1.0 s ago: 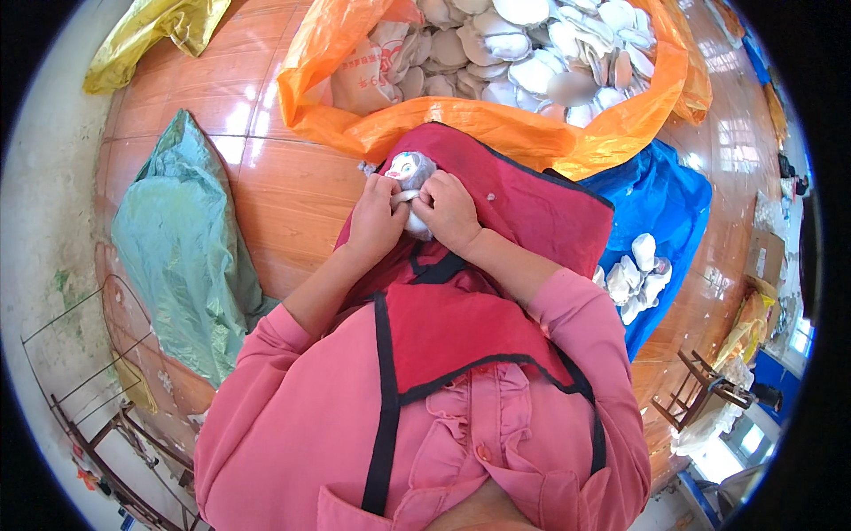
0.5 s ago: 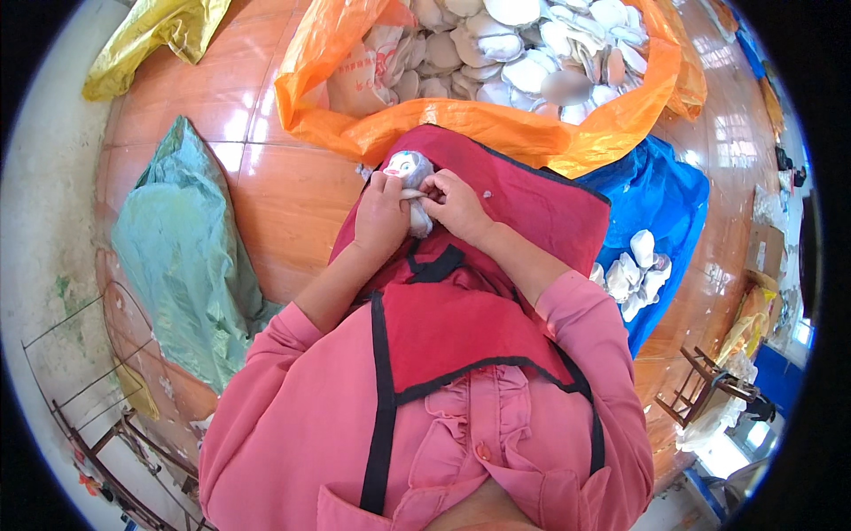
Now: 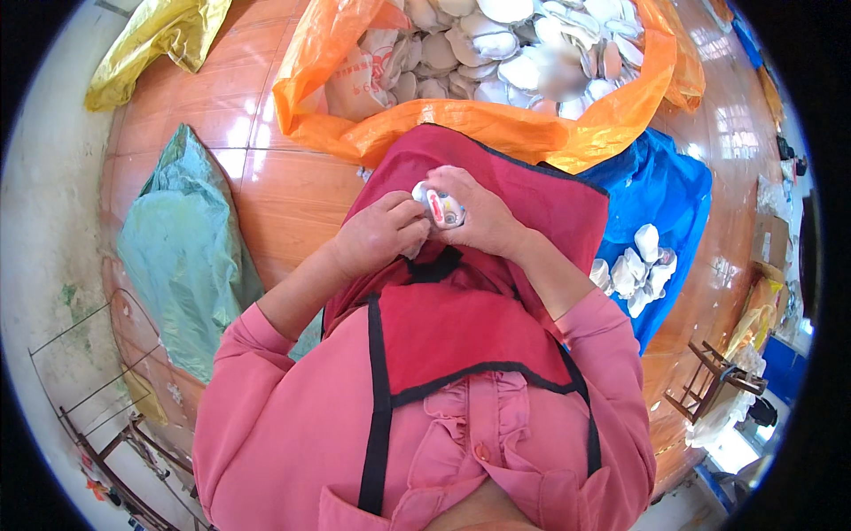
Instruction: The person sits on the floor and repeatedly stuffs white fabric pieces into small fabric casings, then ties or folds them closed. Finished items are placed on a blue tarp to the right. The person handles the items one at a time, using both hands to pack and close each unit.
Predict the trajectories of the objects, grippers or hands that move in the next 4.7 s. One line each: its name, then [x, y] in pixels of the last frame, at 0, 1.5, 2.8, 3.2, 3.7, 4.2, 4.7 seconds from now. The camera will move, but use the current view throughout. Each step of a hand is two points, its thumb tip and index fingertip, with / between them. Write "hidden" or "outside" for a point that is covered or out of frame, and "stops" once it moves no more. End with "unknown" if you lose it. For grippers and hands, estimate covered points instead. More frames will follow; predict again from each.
small grey and white plush toy casing: [436, 210] [439, 242] [441, 253] [433, 255] [445, 260] stops
left hand: [416, 240]/[424, 230] [418, 253]/[414, 241] [418, 247]/[421, 237] [428, 247]/[420, 240] [439, 258]/[426, 248] [445, 253]/[434, 245] [437, 259]/[435, 246]
right hand: [435, 232]/[429, 185] [439, 247]/[452, 216] [453, 254]/[437, 222] [434, 243]/[431, 234] [437, 249]/[427, 243] [438, 246]/[429, 245] [433, 245]/[428, 250]

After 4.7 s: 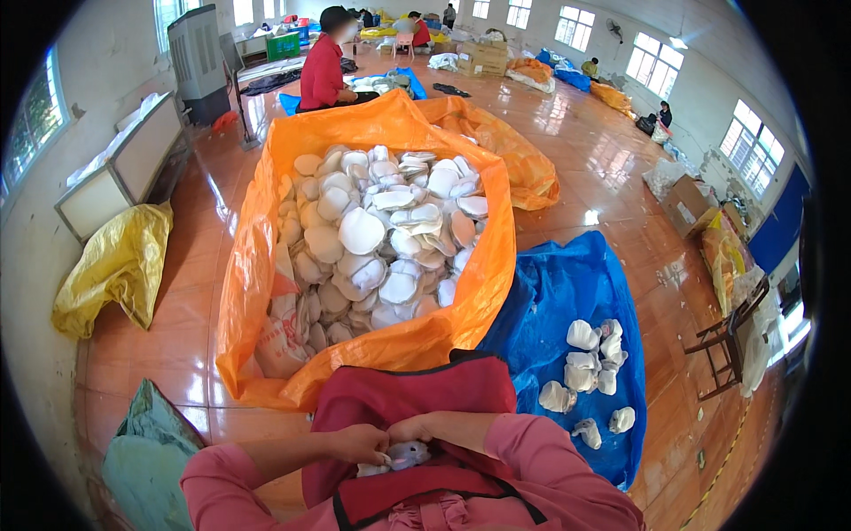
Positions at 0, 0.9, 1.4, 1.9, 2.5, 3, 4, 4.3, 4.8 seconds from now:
small grey and white plush toy casing: [396, 457] [398, 410] [412, 400] [419, 400] [396, 393] [398, 397] [390, 407] [393, 408] [386, 428]
left hand: [383, 462]/[378, 454] [373, 414]/[369, 408] [397, 415]/[391, 403] [418, 432]/[410, 423] [389, 420]/[388, 410] [388, 422]/[386, 405] [393, 441]/[402, 429] [397, 444]/[400, 435] [399, 459]/[398, 448]
right hand: [384, 453]/[382, 459] [409, 419]/[397, 385] [417, 374]/[414, 363] [418, 372]/[410, 366] [403, 391]/[398, 365] [395, 388]/[409, 375] [385, 404]/[388, 389] [387, 408]/[392, 390] [388, 426]/[379, 420]

